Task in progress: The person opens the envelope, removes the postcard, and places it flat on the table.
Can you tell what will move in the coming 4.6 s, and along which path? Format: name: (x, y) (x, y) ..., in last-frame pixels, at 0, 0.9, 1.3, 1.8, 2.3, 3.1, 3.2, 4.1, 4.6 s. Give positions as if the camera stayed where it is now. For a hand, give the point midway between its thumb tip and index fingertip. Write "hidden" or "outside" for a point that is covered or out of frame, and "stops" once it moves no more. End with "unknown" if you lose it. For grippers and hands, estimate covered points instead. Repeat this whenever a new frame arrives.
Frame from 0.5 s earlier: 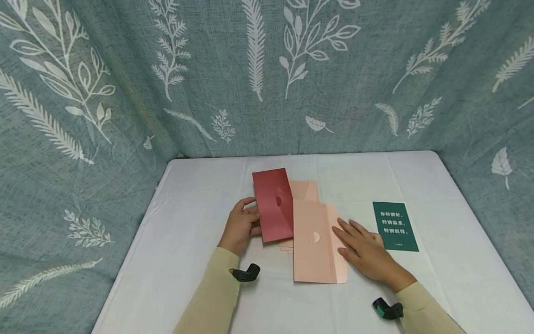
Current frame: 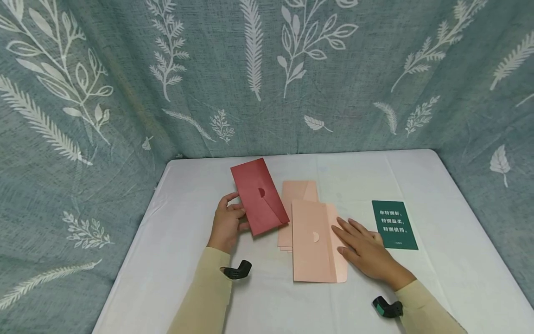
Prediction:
red envelope: (259, 197) (277, 194) (297, 210) (309, 229) (310, 237) stops
left hand: (233, 199) (248, 197) (266, 209) (279, 225) (280, 231) (282, 222) (285, 221) (298, 242) (298, 242)

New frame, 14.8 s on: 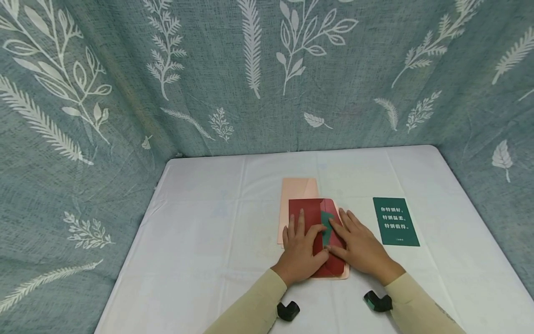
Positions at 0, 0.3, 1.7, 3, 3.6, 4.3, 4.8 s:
green postcard with white text: (327, 230) (329, 231) (333, 231) hidden (339, 232) stops
right hand: (317, 231) (321, 230) (328, 229) unknown

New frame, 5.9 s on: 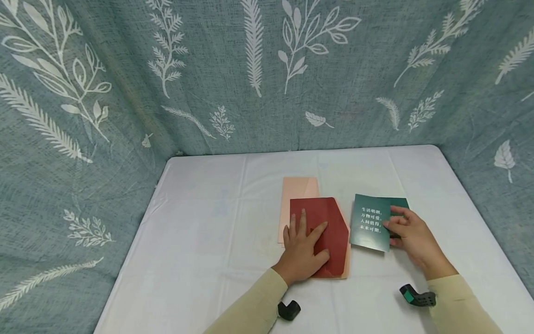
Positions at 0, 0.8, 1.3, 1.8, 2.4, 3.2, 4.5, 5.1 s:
green postcard with white text: (370, 223) (391, 220) (396, 221) stops
right hand: (373, 212) (391, 207) (396, 210) (394, 214) (343, 218) (321, 232) stops

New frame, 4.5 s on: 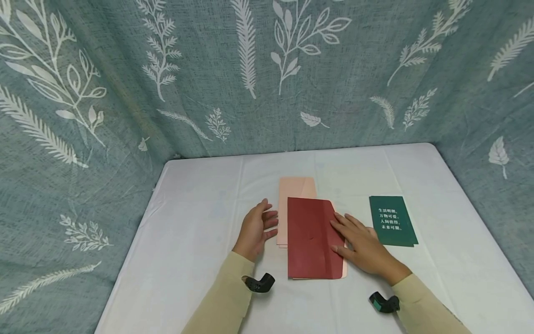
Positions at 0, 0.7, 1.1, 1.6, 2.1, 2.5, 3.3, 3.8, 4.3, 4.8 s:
pink envelope: (284, 210) (284, 209) (286, 208) (286, 208) (281, 206) (271, 203) (255, 195) (277, 202) (295, 218) (305, 232)
left hand: (259, 201) (262, 200) (271, 203) (271, 205) (259, 204) (246, 203) (233, 200) (250, 204) (266, 216) (277, 227)

